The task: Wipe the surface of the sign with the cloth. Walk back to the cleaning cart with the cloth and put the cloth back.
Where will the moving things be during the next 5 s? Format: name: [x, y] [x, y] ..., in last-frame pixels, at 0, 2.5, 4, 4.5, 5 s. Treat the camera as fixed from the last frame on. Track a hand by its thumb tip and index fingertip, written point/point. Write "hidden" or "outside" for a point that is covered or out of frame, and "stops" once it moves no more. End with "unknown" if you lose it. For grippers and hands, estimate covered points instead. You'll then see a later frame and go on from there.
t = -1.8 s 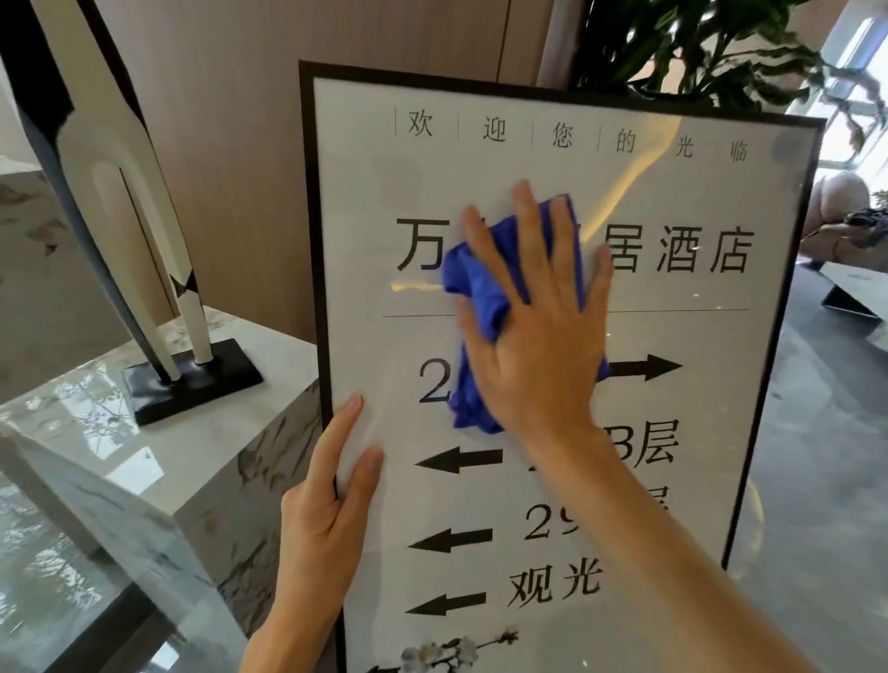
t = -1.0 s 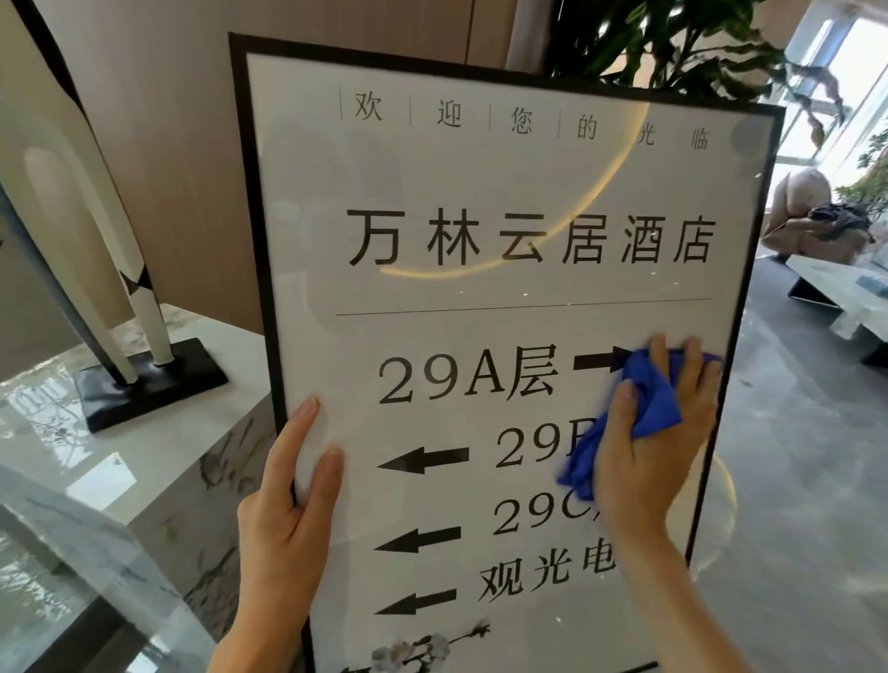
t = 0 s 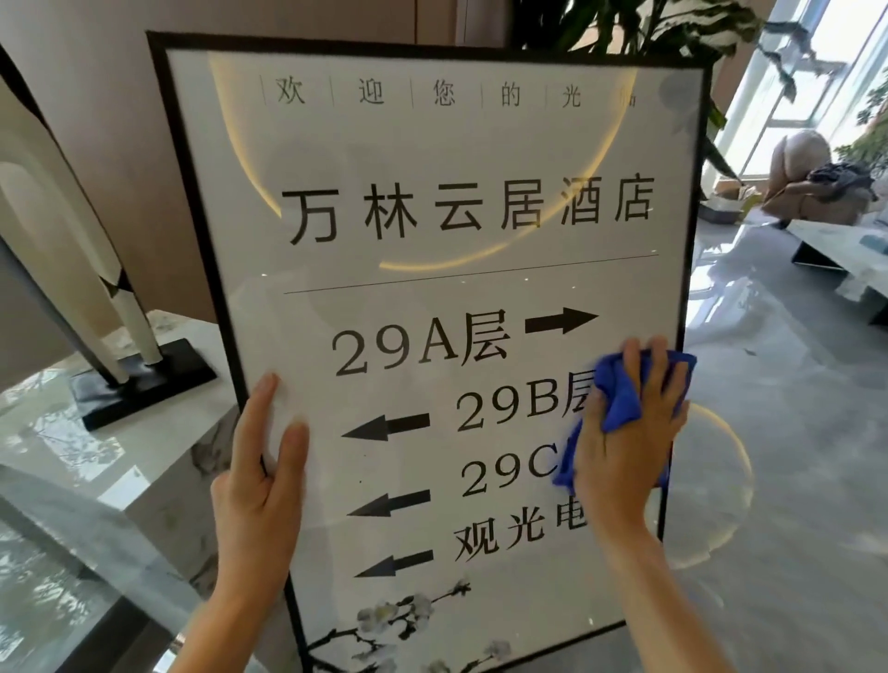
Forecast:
blue cleaning cloth: [622, 413] outside [809, 514] outside hidden
left hand: [303, 433]/[283, 381] [451, 602]/[497, 553] [619, 397]/[602, 364] outside unknown
right hand: [601, 386]/[635, 341] [686, 528]/[515, 622] outside outside unknown

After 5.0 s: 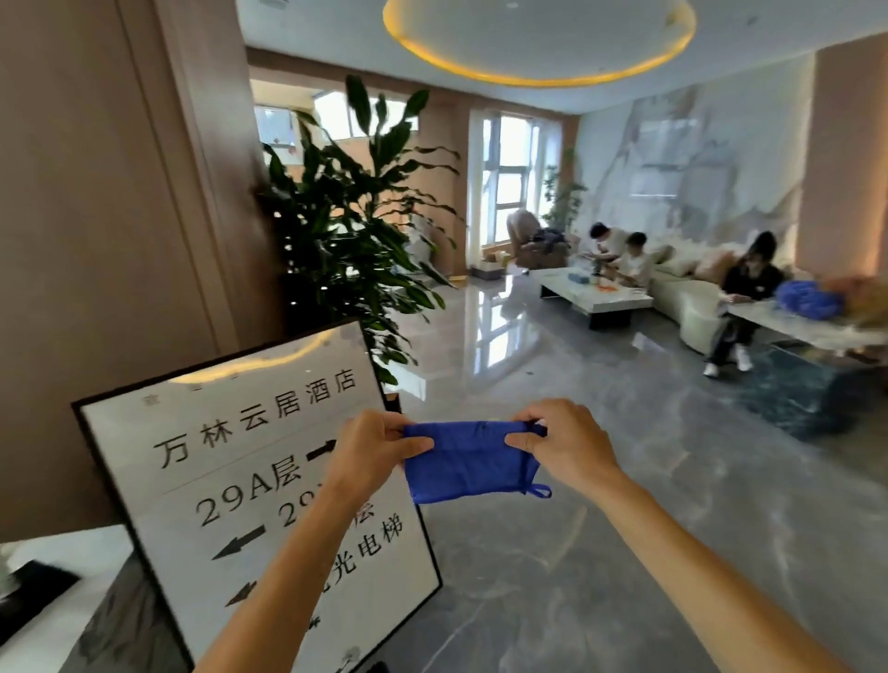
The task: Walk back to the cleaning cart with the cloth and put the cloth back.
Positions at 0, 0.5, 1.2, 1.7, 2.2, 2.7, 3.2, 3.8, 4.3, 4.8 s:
blue cleaning cloth: [469, 459] [651, 584] hidden hidden hidden hidden hidden hidden hidden hidden
left hand: [426, 441]/[427, 441] [598, 537]/[585, 541] unknown
right hand: [507, 432]/[507, 428] [717, 581]/[722, 571] unknown

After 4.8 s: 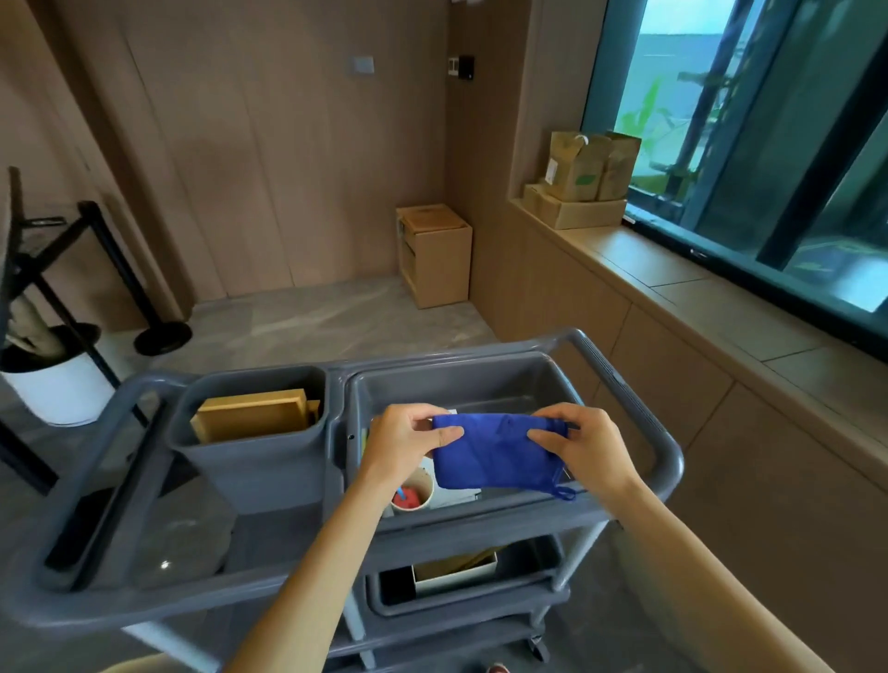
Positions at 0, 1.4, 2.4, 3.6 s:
blue cleaning cloth: [498, 452] [517, 419] [512, 449] [510, 455]
left hand: [457, 431]/[456, 422] [493, 413]/[491, 392] [493, 456]/[476, 438] [500, 451]/[491, 441]
right hand: [535, 433]/[529, 424] [535, 418]/[529, 409] [529, 434]/[534, 424] [519, 442]/[521, 423]

